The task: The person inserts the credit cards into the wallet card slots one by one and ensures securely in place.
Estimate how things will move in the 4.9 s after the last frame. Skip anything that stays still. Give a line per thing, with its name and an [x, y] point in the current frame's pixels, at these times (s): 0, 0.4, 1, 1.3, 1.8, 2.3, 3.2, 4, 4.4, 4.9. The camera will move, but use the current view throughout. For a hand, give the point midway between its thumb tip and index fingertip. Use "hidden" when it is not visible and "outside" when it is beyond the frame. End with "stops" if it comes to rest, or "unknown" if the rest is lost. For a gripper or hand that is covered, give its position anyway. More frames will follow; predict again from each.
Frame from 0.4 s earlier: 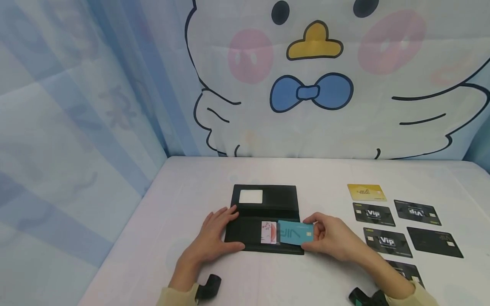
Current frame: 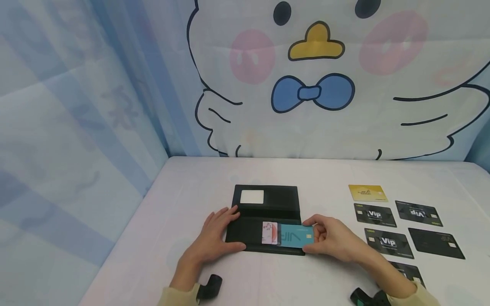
teal blue VIP card: [296, 236] [293, 235] [293, 233] [290, 233] [286, 233] stops
right hand: [303, 235] [297, 234] [302, 232] [296, 231] [288, 231] [284, 233] [283, 233] [285, 231] [299, 228] [334, 230]

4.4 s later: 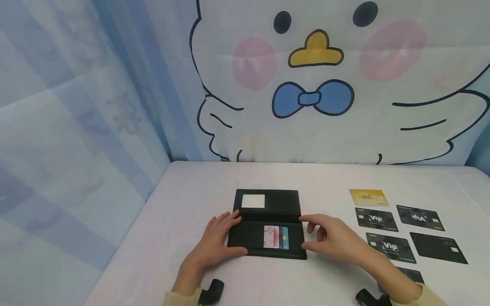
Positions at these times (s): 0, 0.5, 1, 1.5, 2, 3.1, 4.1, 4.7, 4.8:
black VIP card: [390, 247] [390, 247] [390, 247] [390, 247] [390, 248] [355, 237] [308, 227] [306, 220] [305, 221]
right hand: [301, 232] [335, 234] [377, 238] [394, 247] [394, 248] [359, 236] [310, 227] [310, 221] [309, 222]

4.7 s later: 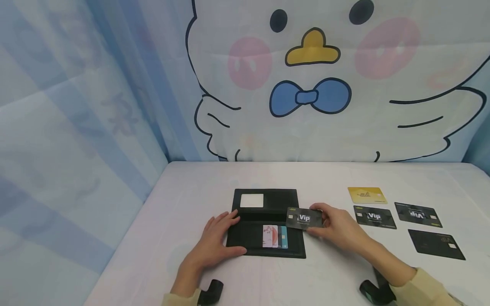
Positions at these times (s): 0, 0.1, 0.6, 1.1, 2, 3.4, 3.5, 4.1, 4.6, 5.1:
black VIP card: [305, 218] [304, 220] [302, 233] [301, 241] [298, 233] [293, 237] [294, 237] [291, 237] stops
right hand: [308, 220] [308, 221] [306, 234] [305, 241] [300, 230] [302, 236] [300, 236] [293, 236] [290, 237] [287, 237]

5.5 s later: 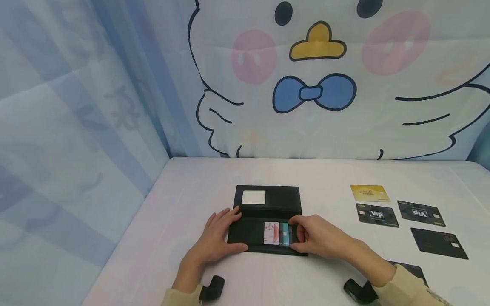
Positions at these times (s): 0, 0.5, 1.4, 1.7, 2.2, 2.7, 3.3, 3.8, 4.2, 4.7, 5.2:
right hand: [289, 235] [289, 235] [289, 234] [290, 235] [290, 236] [290, 237] [309, 230] [332, 232] [369, 249] [403, 271] [407, 274]

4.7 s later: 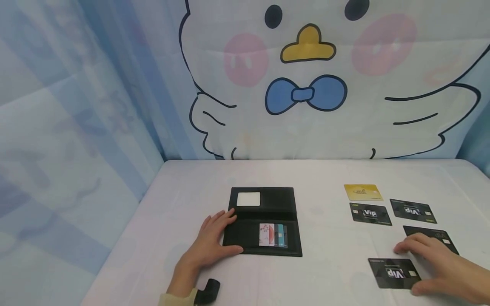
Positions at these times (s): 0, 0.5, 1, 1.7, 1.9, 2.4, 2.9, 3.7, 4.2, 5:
black VIP card: [395, 274] [398, 274] [396, 275] [342, 242] [325, 231] [305, 218] [302, 217] [300, 236] [294, 235] [292, 234]
right hand: [397, 269] [401, 271] [399, 270] [345, 237] [330, 229] [311, 217] [307, 220] [306, 235] [300, 234] [299, 233]

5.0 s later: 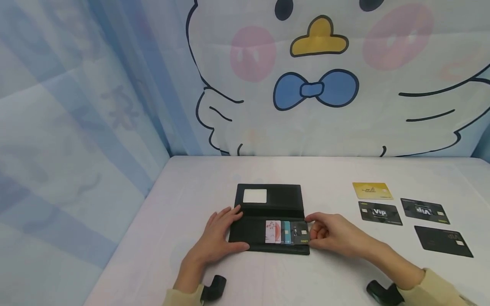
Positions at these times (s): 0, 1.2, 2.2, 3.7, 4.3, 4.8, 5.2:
right hand: [306, 231] [298, 234] [308, 228] [387, 214] [389, 215] [391, 215] [387, 216]

